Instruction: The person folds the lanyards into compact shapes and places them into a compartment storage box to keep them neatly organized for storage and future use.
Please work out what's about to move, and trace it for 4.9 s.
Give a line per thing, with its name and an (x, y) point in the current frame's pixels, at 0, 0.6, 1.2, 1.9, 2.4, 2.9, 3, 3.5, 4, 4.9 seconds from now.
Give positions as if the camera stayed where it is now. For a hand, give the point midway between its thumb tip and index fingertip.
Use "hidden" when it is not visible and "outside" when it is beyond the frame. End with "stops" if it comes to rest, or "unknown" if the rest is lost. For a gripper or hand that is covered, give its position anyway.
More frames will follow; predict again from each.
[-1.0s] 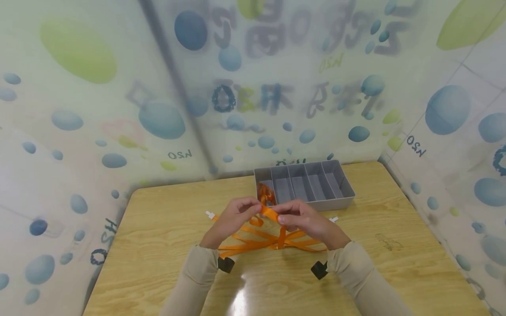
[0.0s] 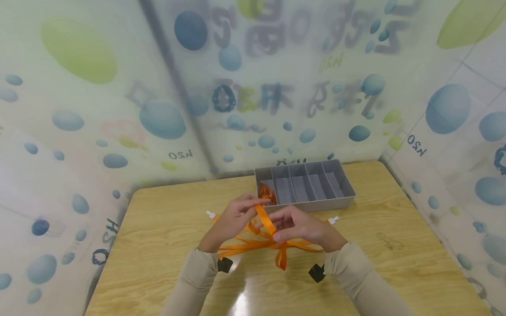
orange lanyard with white clip: (269, 228) (271, 220) (270, 223) (273, 220) (275, 219) (274, 217) (274, 216) (266, 217) (258, 206) (256, 202)
left hand: (261, 205) (262, 208) (265, 213) (270, 221) (276, 229) (275, 229) (274, 229) (265, 219) (248, 198) (243, 186)
right hand: (260, 231) (261, 215) (260, 209) (262, 201) (263, 197) (263, 198) (264, 201) (261, 208) (262, 214) (263, 219)

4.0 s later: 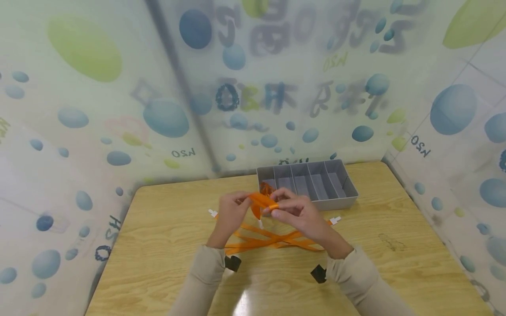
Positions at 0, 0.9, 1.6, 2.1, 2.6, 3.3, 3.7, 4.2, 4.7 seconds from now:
orange lanyard with white clip: (261, 205) (258, 201) (259, 199) (261, 200) (263, 202) (261, 205) (261, 207) (263, 210) (268, 215)
left hand: (251, 197) (246, 185) (249, 186) (253, 189) (258, 191) (256, 190) (255, 190) (257, 190) (261, 202)
right hand: (265, 213) (265, 218) (260, 217) (259, 210) (255, 213) (255, 224) (254, 225) (254, 227) (259, 227)

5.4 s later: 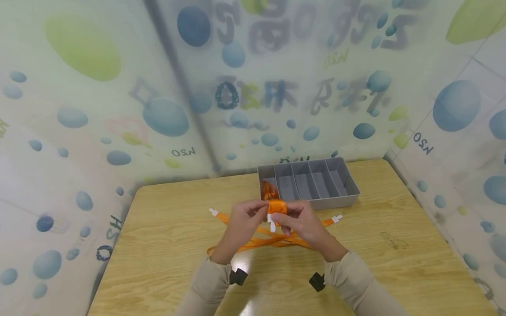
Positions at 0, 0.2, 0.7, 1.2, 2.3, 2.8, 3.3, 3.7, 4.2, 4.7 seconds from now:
orange lanyard with white clip: (277, 209) (278, 206) (279, 201) (279, 198) (288, 190) (287, 189) stops
left hand: (267, 207) (268, 208) (271, 210) (271, 208) (259, 200) (259, 196) (259, 196) (259, 196) (256, 200) (265, 223)
right hand: (268, 216) (269, 212) (271, 209) (271, 206) (280, 194) (280, 195) (279, 194) (278, 194) (279, 199) (281, 225)

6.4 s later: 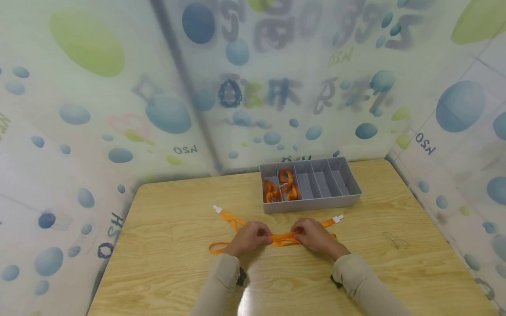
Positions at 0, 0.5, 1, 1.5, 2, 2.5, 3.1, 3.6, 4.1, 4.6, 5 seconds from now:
orange lanyard with white clip: (282, 237) (283, 237) (282, 235) (282, 228) (281, 221) (280, 216) (281, 213) (283, 213) (284, 216) stops
left hand: (268, 240) (268, 240) (270, 237) (271, 232) (274, 227) (275, 222) (276, 225) (279, 224) (281, 214) (284, 218) (285, 221)
right hand: (288, 236) (288, 236) (286, 238) (284, 230) (278, 219) (276, 212) (277, 203) (277, 198) stops

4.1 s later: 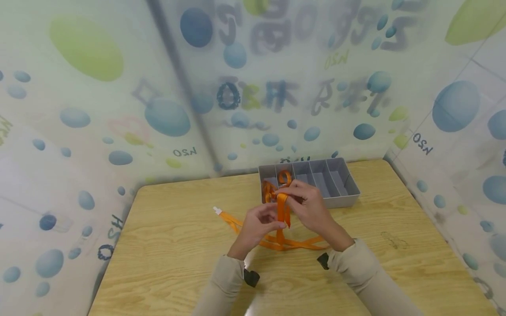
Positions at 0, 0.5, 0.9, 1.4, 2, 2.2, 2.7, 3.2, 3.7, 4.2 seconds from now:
orange lanyard with white clip: (282, 216) (282, 218) (283, 218) (284, 218) (279, 221) (276, 217) (271, 214) (271, 213) stops
left hand: (279, 215) (283, 218) (284, 221) (285, 225) (274, 213) (268, 205) (261, 195) stops
right hand: (275, 196) (273, 196) (274, 195) (274, 194) (272, 206) (273, 211) (272, 226) (270, 224) (269, 217) (269, 222)

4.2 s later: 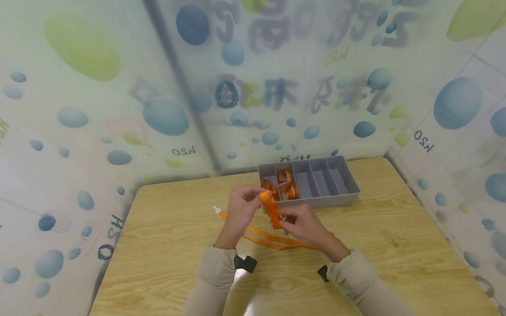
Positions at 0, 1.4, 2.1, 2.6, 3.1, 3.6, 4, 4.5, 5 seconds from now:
orange lanyard with white clip: (271, 210) (276, 221) (283, 215) (286, 212) (286, 208) (284, 206) (286, 204) (294, 196) (302, 188)
left hand: (263, 194) (267, 203) (275, 210) (278, 210) (278, 211) (277, 211) (279, 211) (269, 202) (261, 199)
right hand: (268, 222) (266, 227) (273, 221) (276, 213) (277, 209) (278, 209) (279, 204) (290, 197) (300, 195)

